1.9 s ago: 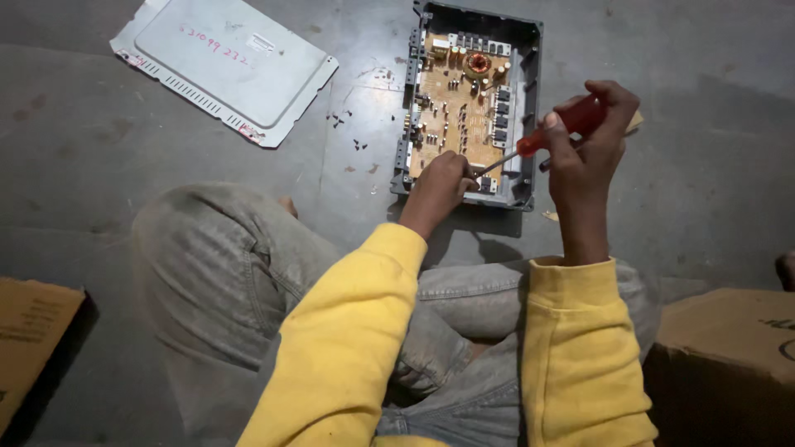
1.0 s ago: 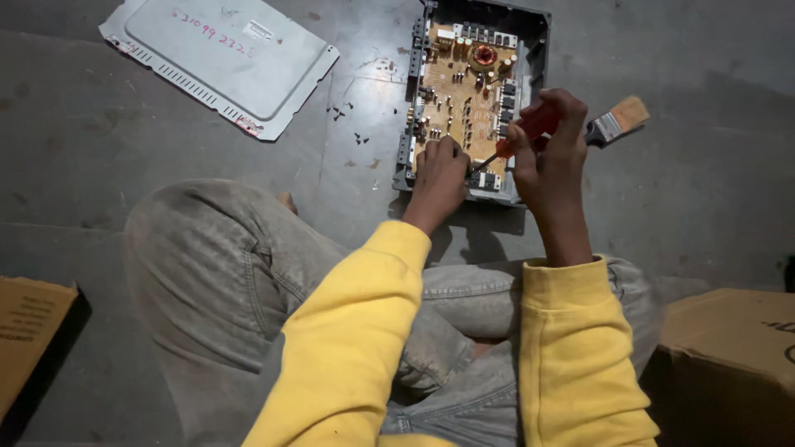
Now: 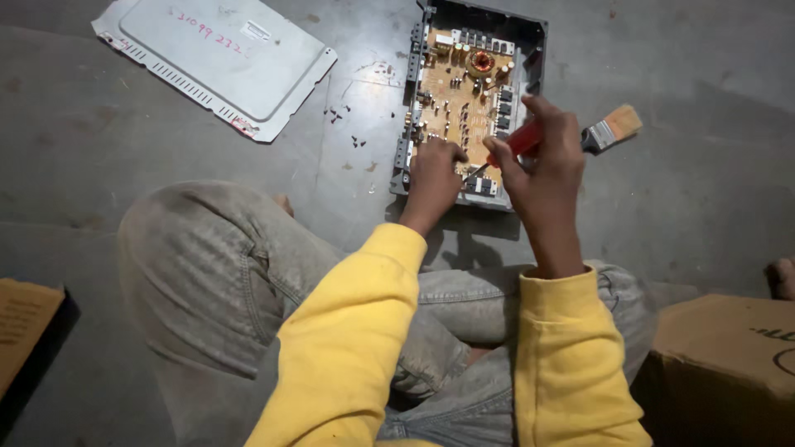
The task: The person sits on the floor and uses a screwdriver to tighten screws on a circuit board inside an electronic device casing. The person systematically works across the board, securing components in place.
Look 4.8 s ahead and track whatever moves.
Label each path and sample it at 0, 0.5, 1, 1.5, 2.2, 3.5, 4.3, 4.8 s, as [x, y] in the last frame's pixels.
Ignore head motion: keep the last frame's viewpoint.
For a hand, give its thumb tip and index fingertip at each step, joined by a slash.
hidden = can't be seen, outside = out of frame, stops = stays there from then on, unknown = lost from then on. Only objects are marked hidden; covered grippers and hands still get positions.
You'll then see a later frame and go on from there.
left hand: [451, 172]/[462, 162] [456, 165]/[467, 149] [462, 172]/[480, 158] [460, 171]/[478, 157] [459, 172]/[476, 158] [476, 179]/[484, 166] [482, 177]/[484, 167] [475, 175]/[488, 160]
right hand: [493, 139]/[531, 98] [490, 139]/[518, 98] [490, 140]/[505, 102] [494, 142]/[510, 111] [490, 144]/[521, 99] [488, 137]/[524, 89] [494, 141]/[525, 88] [494, 145]/[495, 82]

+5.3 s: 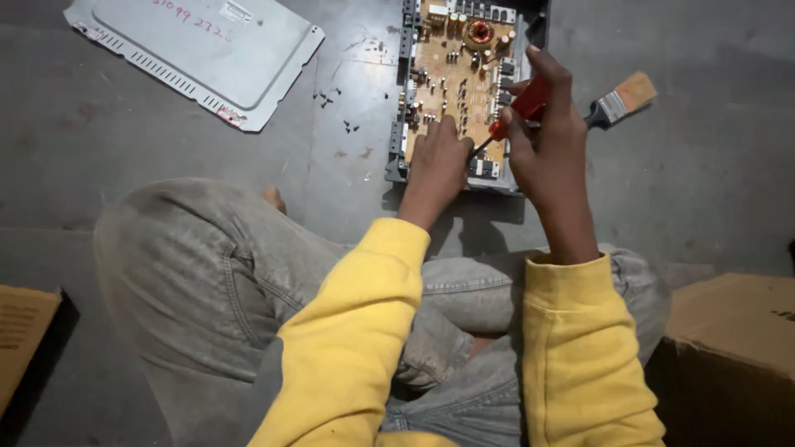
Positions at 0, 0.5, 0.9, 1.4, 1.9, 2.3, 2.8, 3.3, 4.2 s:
red-handled screwdriver: [507, 120] [506, 119] [550, 122] [546, 129] [543, 130] [546, 126] [545, 128] [540, 132] [539, 137]
left hand: [459, 163]/[465, 156] [463, 152]/[464, 146] [488, 174]/[497, 159] stops
right hand: [508, 108]/[537, 52] [519, 114]/[530, 60] [567, 109]/[588, 60] [564, 115]/[582, 84] [558, 116]/[580, 86] [557, 115]/[579, 87] [560, 111]/[577, 84] [551, 119]/[569, 90] [552, 130]/[570, 106]

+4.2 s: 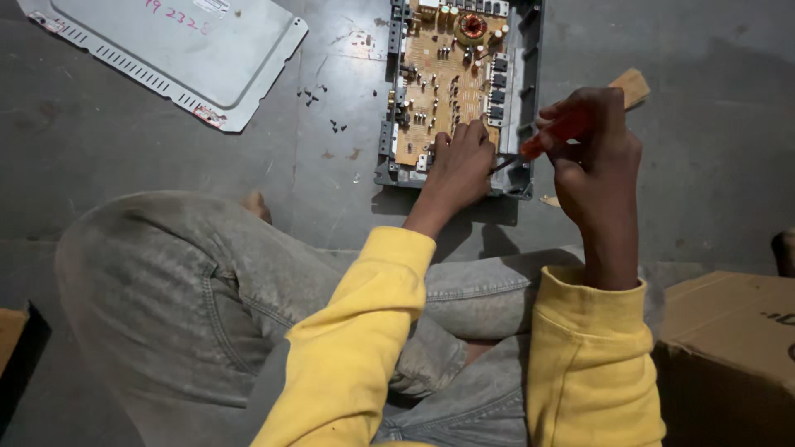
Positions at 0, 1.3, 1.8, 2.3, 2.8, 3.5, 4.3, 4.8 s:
red-handled screwdriver: [538, 144] [535, 143] [513, 143] [587, 131] [602, 128] [609, 120] stops
left hand: [483, 172]/[488, 162] [481, 172]/[494, 149] [483, 177]/[500, 143] [488, 173]/[500, 155] [487, 173]/[498, 157] [485, 180]/[496, 158] stops
right hand: [552, 136]/[571, 112] [533, 131]/[568, 74] [513, 129]/[550, 76] [611, 122]/[649, 84] [626, 120]/[667, 91] [637, 133]/[679, 88] stops

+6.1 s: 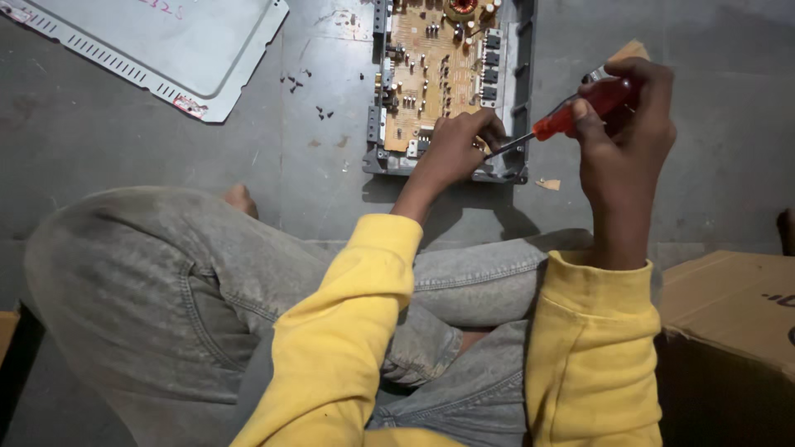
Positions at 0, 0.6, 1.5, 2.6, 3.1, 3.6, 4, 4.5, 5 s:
red-handled screwdriver: [559, 122] [567, 149] [557, 133] [553, 144] [550, 136] [553, 140] [550, 137] [549, 131] [543, 131]
left hand: [477, 144]/[498, 134] [477, 147]/[498, 138] [487, 147]/[501, 135] [487, 151]/[501, 138] [483, 144]/[500, 126] [483, 141]/[501, 128] [490, 151]/[503, 136] [516, 155]/[527, 137] [504, 158]/[525, 134]
right hand: [577, 106]/[610, 77] [584, 141]/[622, 124] [553, 127]/[614, 77] [562, 119]/[626, 64] [556, 119]/[600, 61] [554, 126]/[597, 77] [550, 128]/[592, 70] [540, 111]/[612, 63] [542, 122]/[589, 69]

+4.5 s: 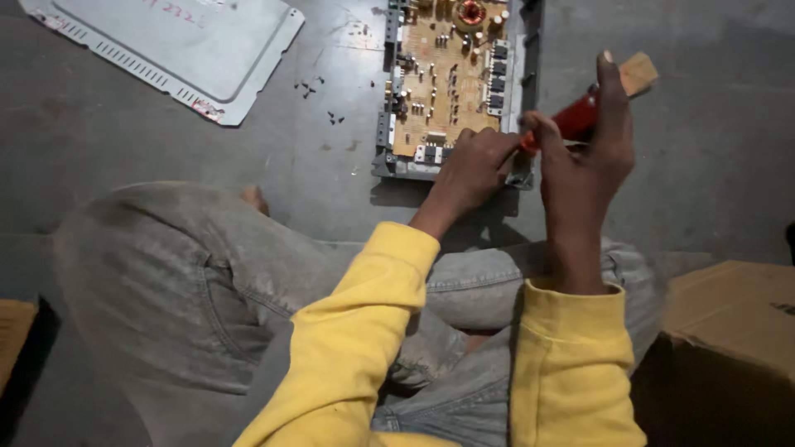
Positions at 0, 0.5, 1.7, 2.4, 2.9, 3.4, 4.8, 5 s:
right hand: [537, 111]/[603, 64] [539, 123]/[581, 70] [547, 124]/[601, 70] [544, 128]/[578, 73] [553, 130]/[611, 82] [544, 113]/[595, 100] [539, 120]/[593, 111] [542, 113]/[594, 117]

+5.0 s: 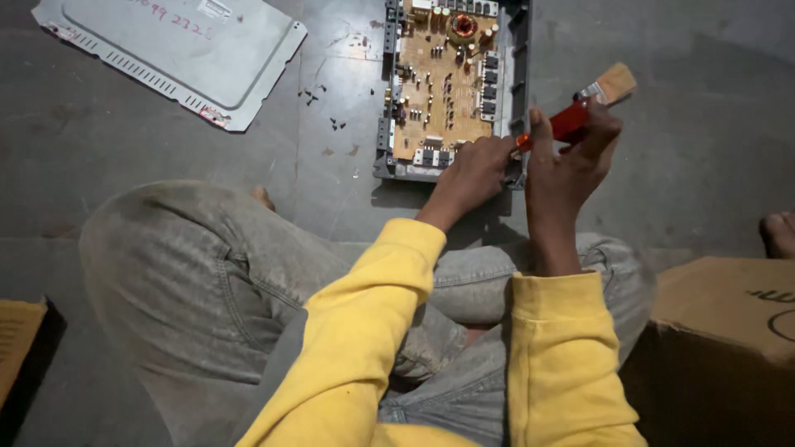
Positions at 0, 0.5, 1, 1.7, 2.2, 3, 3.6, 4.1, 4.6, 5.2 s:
red-handled screwdriver: [537, 135] [540, 132] [542, 132] [545, 125] [540, 122] [550, 126] [557, 140] hidden hidden [543, 126]
left hand: [503, 166]/[518, 143] [518, 157]/[513, 147] [439, 109]/[457, 94] [554, 127]/[549, 115] [573, 124]/[566, 111] [575, 121]/[572, 102] [588, 127]/[593, 105] [585, 133]/[586, 108] [570, 139]/[561, 129] [513, 138]/[525, 83]
right hand: [536, 111]/[584, 113] [547, 117]/[592, 108] [576, 113]/[596, 108] [569, 107]/[583, 113] [562, 100]/[567, 101] [577, 102]/[582, 102] [579, 104]/[584, 109] [590, 104]/[596, 113] [569, 98]/[585, 115] [579, 80]/[580, 92]

